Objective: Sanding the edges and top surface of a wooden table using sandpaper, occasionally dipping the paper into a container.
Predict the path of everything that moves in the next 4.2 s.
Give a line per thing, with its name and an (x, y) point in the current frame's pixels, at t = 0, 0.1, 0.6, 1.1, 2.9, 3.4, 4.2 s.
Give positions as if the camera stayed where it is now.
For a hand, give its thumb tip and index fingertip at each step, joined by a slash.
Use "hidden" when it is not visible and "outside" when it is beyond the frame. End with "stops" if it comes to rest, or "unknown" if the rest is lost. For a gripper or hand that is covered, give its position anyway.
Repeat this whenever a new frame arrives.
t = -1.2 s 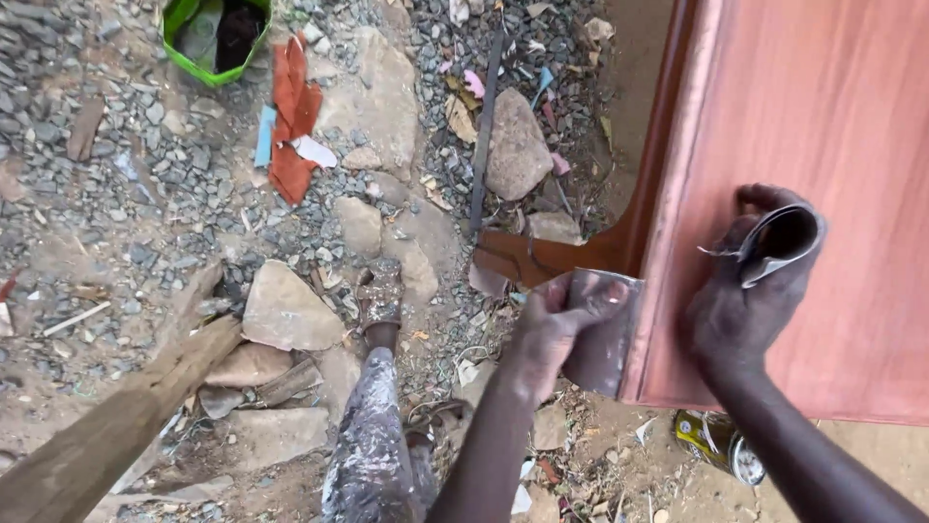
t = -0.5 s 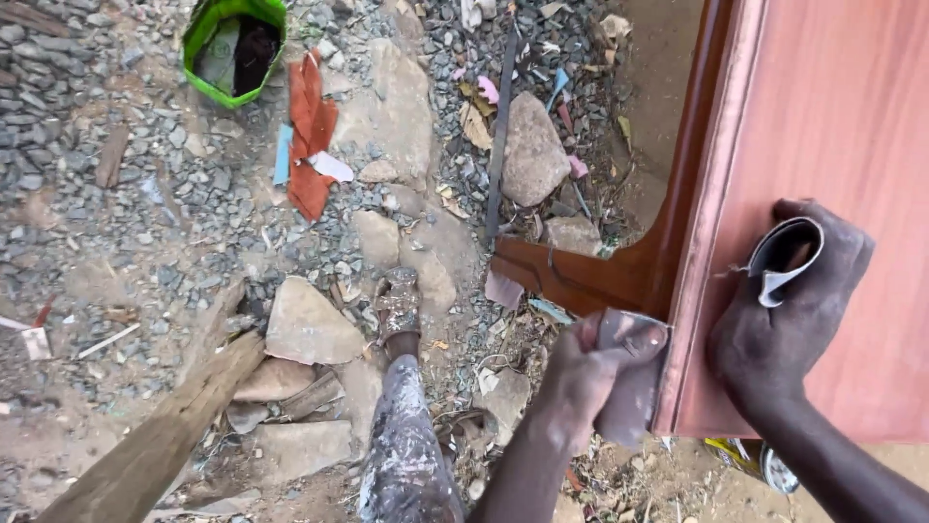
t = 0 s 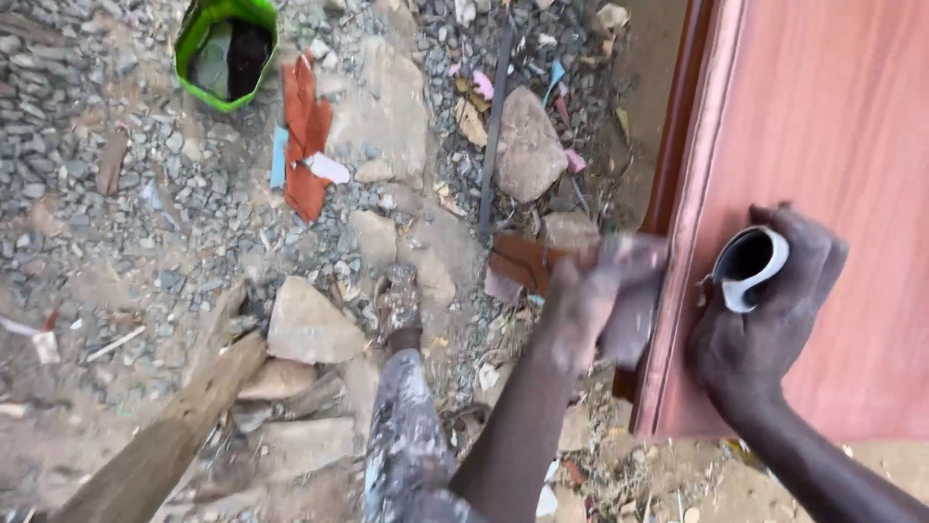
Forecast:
folded grey sandpaper sheet: (631, 301) (639, 262) (655, 177) (288, 299) (234, 131) stops
rolled sandpaper: (749, 266) (750, 269) (749, 271) (400, 320) (283, 201) stops
dark stain-soaked rag: (247, 57) (247, 57) (247, 57) (247, 57) (231, 43) (232, 37) (239, 34)
left hand: (636, 252)/(648, 261) (663, 221)/(656, 220) (672, 122)/(659, 127) (260, 300)/(272, 256) (240, 72)/(242, 86) (238, 65)/(236, 77) (247, 75)/(243, 86)
right hand: (733, 268)/(763, 216) (736, 271)/(761, 219) (729, 261)/(769, 216) (416, 347)/(395, 295) (295, 155)/(299, 152) (285, 138)/(294, 148) (298, 134)/(301, 151)

